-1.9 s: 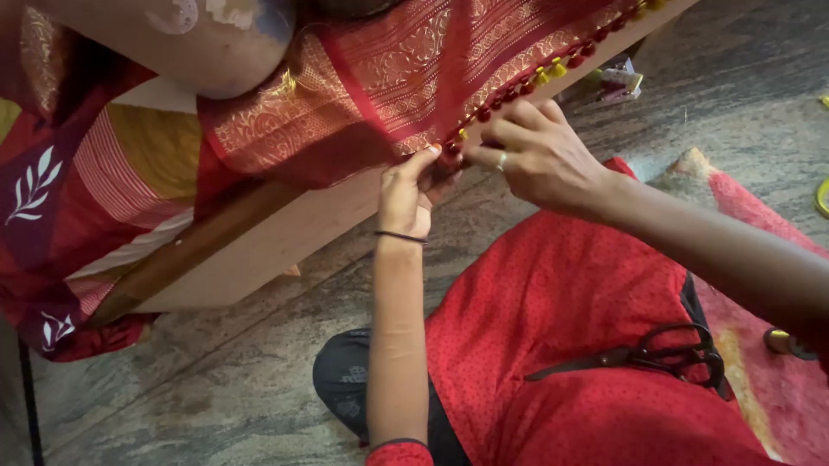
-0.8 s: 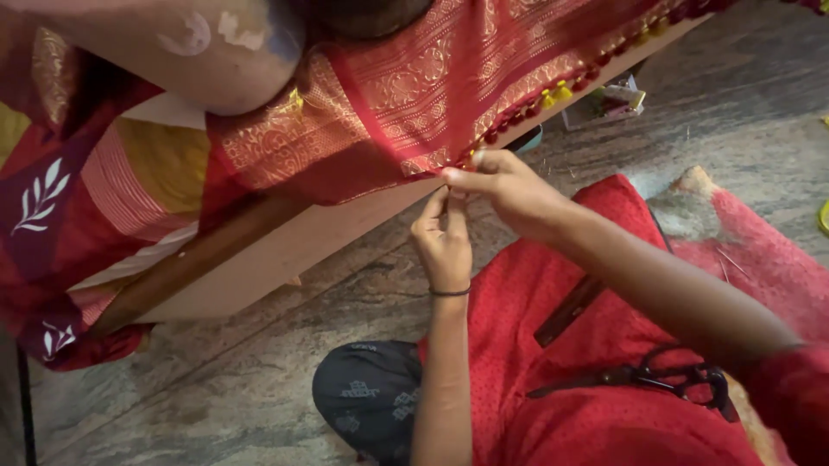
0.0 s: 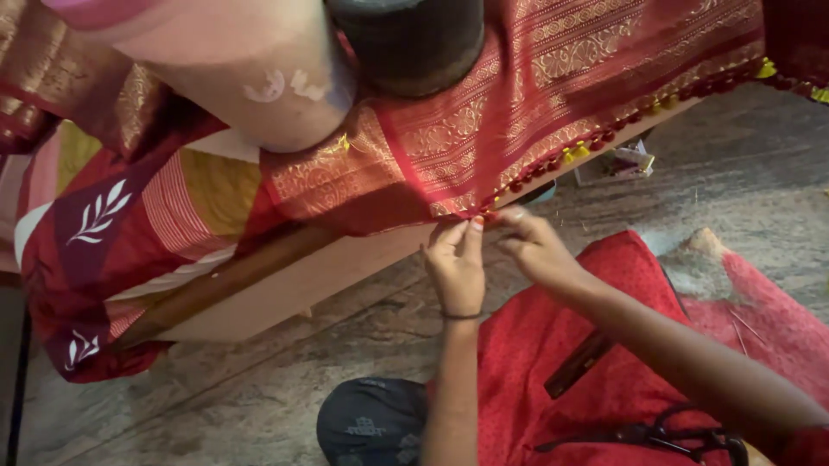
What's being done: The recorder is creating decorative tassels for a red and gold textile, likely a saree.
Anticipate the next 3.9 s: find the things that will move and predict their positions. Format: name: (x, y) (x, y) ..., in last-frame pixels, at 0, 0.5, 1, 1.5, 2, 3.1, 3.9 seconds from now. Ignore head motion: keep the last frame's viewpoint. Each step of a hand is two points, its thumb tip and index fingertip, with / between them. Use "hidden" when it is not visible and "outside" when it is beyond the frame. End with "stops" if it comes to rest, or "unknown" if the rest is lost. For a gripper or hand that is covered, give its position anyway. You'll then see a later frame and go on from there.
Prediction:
gold thread strand: hidden (352, 136) (402, 161) hidden hidden outside (783, 455)
red and gold saree: (447, 140) (505, 125) (503, 110) (467, 132) (469, 130) (468, 134) (467, 138)
right hand: (501, 240)/(483, 226) (360, 107)/(360, 101) (410, 155)/(414, 152) unknown

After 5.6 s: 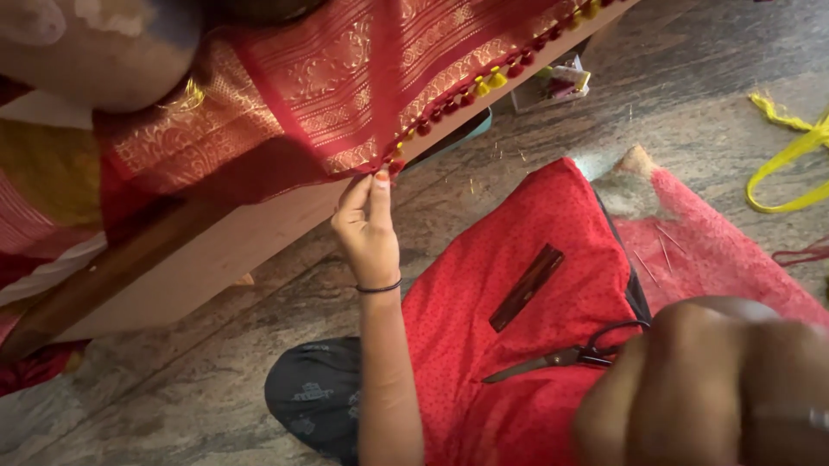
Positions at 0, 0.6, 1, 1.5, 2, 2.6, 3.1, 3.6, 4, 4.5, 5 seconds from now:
gold thread strand: hidden (391, 169) (387, 163) (386, 164) (385, 164) (363, 170) (374, 169) (383, 174) (387, 173) (371, 175) (379, 178)
red and gold saree: (350, 84) (346, 91) (344, 92) (337, 74) (345, 92) (342, 72) (341, 84) (346, 86) (344, 85) (339, 66) (334, 93)
right hand: outside/(746, 432) (395, 169)/(390, 162) (405, 161)/(390, 167) (338, 180)/(344, 165) (401, 175)/(387, 170) (381, 174)/(376, 165) (381, 170)/(375, 168) (404, 171)/(387, 169) (405, 174)/(392, 168) (341, 176)/(347, 161) (442, 185)/(426, 181)

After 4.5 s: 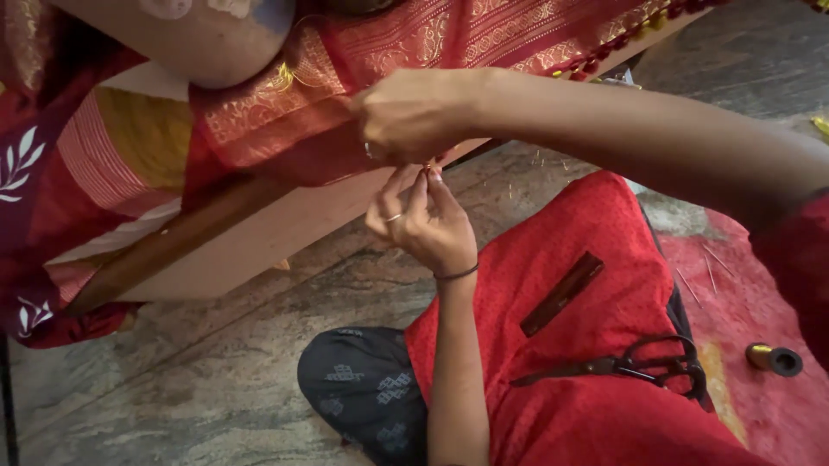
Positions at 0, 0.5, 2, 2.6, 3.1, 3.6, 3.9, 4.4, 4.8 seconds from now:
gold thread strand: (427, 163) (439, 166) (445, 158) (447, 162) (439, 163) (437, 158) (439, 173) (444, 175) (447, 175)
red and gold saree: (408, 52) (401, 78) (416, 71) (414, 75) (404, 76) stops
left hand: (432, 172)/(431, 163) (440, 176)/(447, 168) (446, 169)/(442, 163) (444, 166)/(451, 176) (441, 168)/(447, 169) (431, 165)/(426, 156) (432, 170)/(435, 165) (436, 174)/(443, 166) (436, 176)/(432, 170)
right hand: (399, 161)/(406, 147) (506, 176)/(490, 171) (472, 165)/(457, 155) (463, 168)/(466, 160) (449, 157)/(444, 160) (454, 150)/(449, 156) (450, 182)/(455, 181) (456, 177)/(459, 174) (460, 168)/(467, 161)

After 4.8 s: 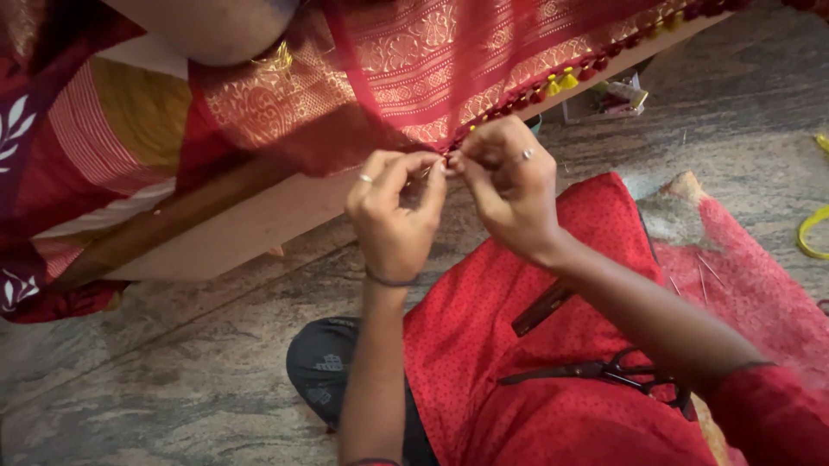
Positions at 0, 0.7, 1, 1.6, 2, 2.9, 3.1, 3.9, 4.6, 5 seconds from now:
gold thread strand: (447, 163) (442, 161) (440, 159) (447, 158) (438, 158) (437, 147) (426, 147) (437, 147) (441, 134) (443, 152)
red and gold saree: (412, 65) (414, 65) (419, 66) (420, 64) (418, 65) (417, 69) (419, 67) (417, 64) (432, 57) (428, 54)
left hand: (437, 163)/(432, 157) (432, 160)/(434, 165) (427, 159)/(434, 164) (433, 158)/(436, 160) (419, 154)/(417, 162) (427, 155)/(425, 152) (425, 153)/(419, 149) (413, 148)/(409, 162) (418, 131)/(433, 160) (427, 158)/(426, 160)
right hand: (460, 157)/(468, 150) (457, 163)/(457, 155) (457, 163)/(459, 152) (462, 160)/(465, 158) (470, 157)/(473, 156) (448, 147)/(457, 124) (442, 149)/(436, 138) (461, 150)/(464, 147) (471, 118)/(470, 119) (468, 163)/(474, 157)

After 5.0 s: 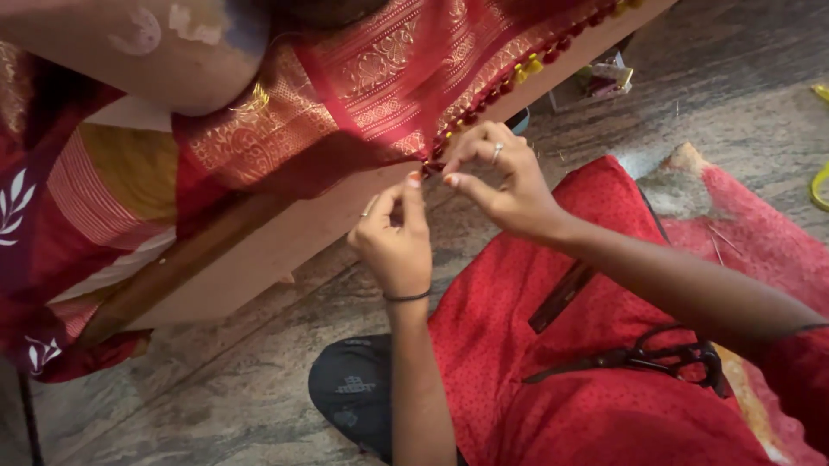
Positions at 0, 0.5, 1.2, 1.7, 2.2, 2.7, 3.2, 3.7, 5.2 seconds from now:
black-handled scissors: (627, 359) (638, 354) (617, 270) (578, 254) (568, 236) (570, 221) (599, 128) (591, 124) (601, 192)
sewing needle: hidden hidden hidden hidden hidden hidden (440, 191) (446, 203) (456, 216)
gold thread strand: (425, 170) (425, 168) (432, 173) (423, 176) (420, 181) (416, 184) (413, 229) hidden hidden
left hand: (410, 178)/(410, 180) (420, 176)/(422, 179) (427, 180)/(427, 181) (416, 189)/(418, 186) (419, 189)/(417, 191) (419, 186)/(414, 184) (446, 197)/(449, 185) (447, 198)/(455, 195) (454, 223)/(461, 219)
right hand: (450, 177)/(455, 170) (674, 357)/(674, 352) (649, 314)/(671, 310) (632, 307)/(641, 297) (605, 284)/(628, 278) (616, 268)/(631, 266) (683, 130)/(670, 101) (690, 120)/(663, 90) (668, 185)/(662, 171)

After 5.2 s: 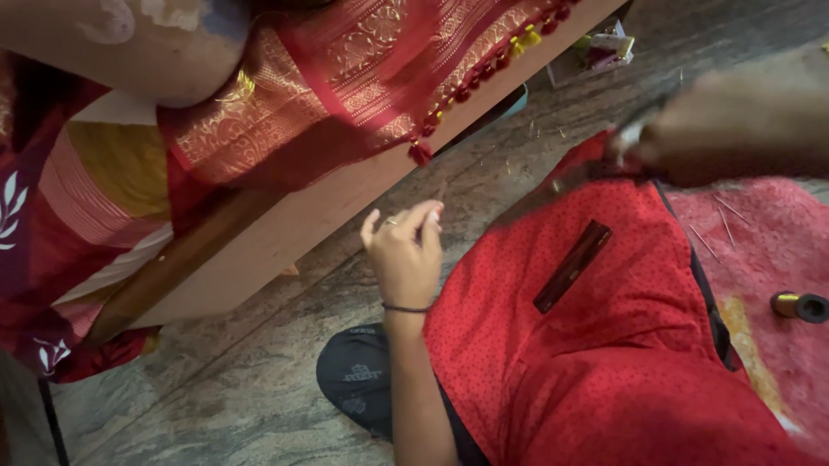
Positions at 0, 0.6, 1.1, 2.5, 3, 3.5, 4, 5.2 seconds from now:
black-handled scissors: (583, 175) (618, 333) (618, 333) (618, 333) (618, 333) (624, 328) (637, 208) hidden
dark brown comb: (573, 265) (573, 265) (510, 255) (486, 122) (552, 272) (569, 257) stops
sewing needle: (438, 205) (519, 289) stops
red and gold saree: (373, 71) (373, 71) (359, 67) (364, 64) (359, 66) (366, 66) (370, 53) (380, 59)
left hand: (434, 212)/(442, 208) (495, 252)/(492, 246) (386, 154)/(400, 151) (393, 148)/(406, 148) (406, 152)/(402, 145) (399, 147)/(413, 139) (419, 151)/(434, 146) (420, 156)/(435, 150)
right hand: (651, 165)/(646, 150) (632, 309)/(620, 301) (542, 245)/(523, 242) (495, 157)/(458, 172) (583, 264)/(569, 255) (682, 339)/(669, 327) (686, 235)/(676, 211) unknown

